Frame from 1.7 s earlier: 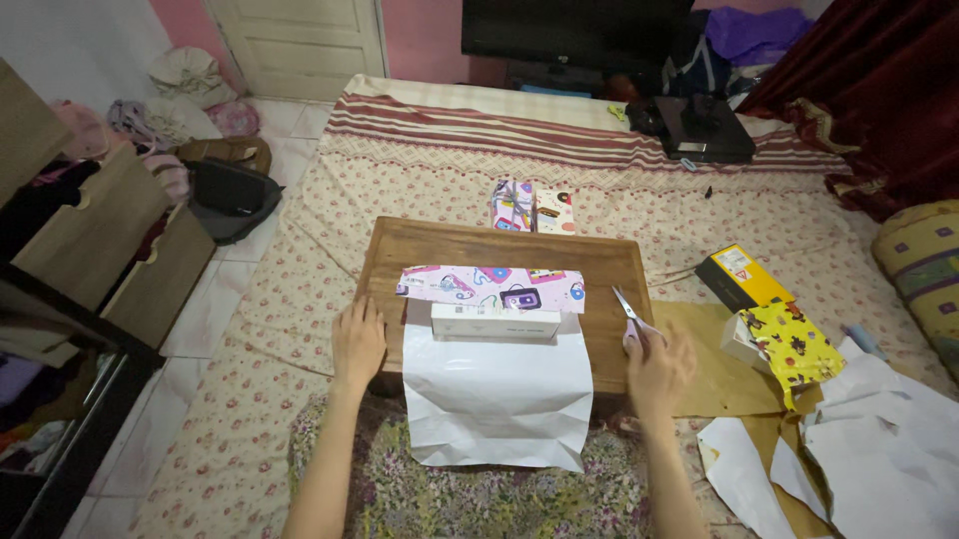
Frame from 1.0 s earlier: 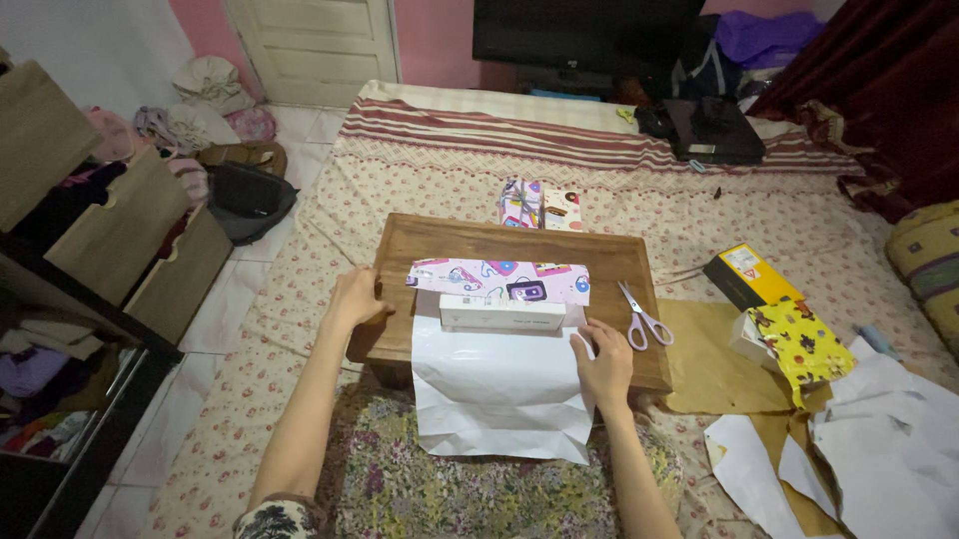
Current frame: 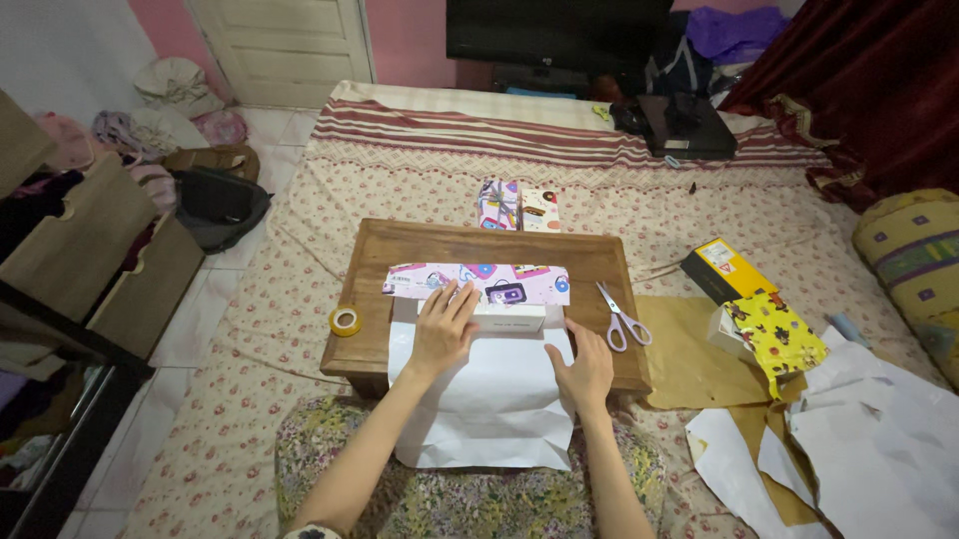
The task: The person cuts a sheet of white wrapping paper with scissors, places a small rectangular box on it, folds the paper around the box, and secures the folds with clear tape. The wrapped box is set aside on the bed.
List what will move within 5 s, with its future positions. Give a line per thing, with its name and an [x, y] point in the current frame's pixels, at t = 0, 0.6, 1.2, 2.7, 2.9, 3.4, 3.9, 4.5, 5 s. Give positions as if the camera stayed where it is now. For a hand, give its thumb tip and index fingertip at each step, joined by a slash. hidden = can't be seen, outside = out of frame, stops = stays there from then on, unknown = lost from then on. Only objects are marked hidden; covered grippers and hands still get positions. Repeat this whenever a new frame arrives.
left hand: [475, 327]/[476, 291] [474, 327]/[474, 290] [451, 323]/[459, 283] [464, 318]/[479, 292] [460, 322]/[478, 295] [475, 323]/[478, 298] [483, 317]/[482, 304] [478, 315]/[477, 297] [492, 347]/[496, 328]
right hand: [547, 348]/[567, 322] [576, 368]/[581, 345] [499, 320]/[493, 287] [485, 397]/[479, 364] [492, 467]/[454, 432] [506, 480]/[489, 469] [520, 492]/[498, 468] [510, 319]/[490, 242] [495, 313]/[484, 257]

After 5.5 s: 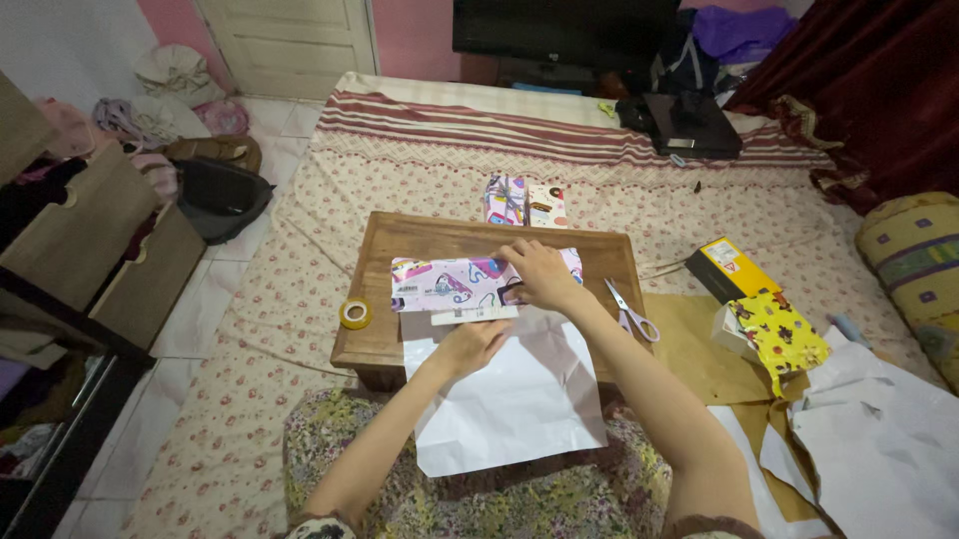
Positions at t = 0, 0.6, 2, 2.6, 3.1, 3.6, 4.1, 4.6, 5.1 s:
left hand: [503, 339]/[509, 326] [488, 373]/[499, 356] [406, 295]/[414, 281] [420, 326]/[404, 281] [429, 345]/[414, 309] [378, 324]/[380, 318] [501, 393]/[502, 358] [493, 402]/[499, 379] [476, 402]/[486, 386]
right hand: [508, 302]/[496, 256] [511, 310]/[503, 273] [511, 333]/[499, 272] [511, 337]/[497, 276] [510, 336]/[499, 278] [509, 337]/[497, 277] [513, 335]/[499, 280] [513, 346]/[507, 326] [527, 369]/[510, 341]

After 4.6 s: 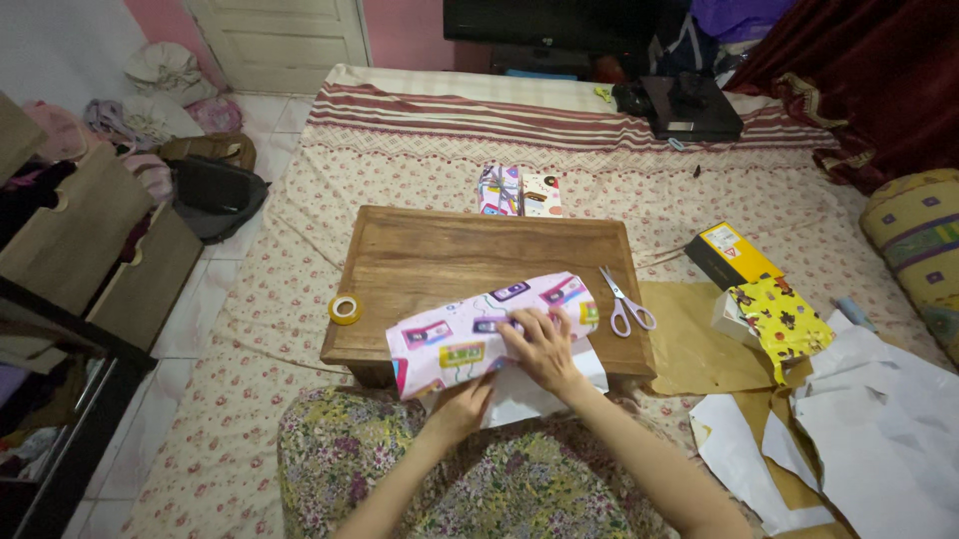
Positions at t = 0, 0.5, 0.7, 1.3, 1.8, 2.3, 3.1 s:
patterned wrapping paper with white back: [494, 344] [495, 346] [496, 344] [493, 323] [496, 320] [497, 319] [499, 312]
left hand: [487, 398]/[492, 375] [469, 399]/[479, 382] [474, 411]/[485, 401] [394, 322]/[392, 293] [381, 317]/[380, 311] [416, 363]/[432, 374] [508, 332]/[513, 294]
right hand: [504, 342]/[497, 322] [519, 365]/[501, 338] [517, 364]/[502, 339] [508, 335]/[503, 311] [512, 334]/[507, 309] [514, 330]/[505, 307] [508, 376]/[524, 344]

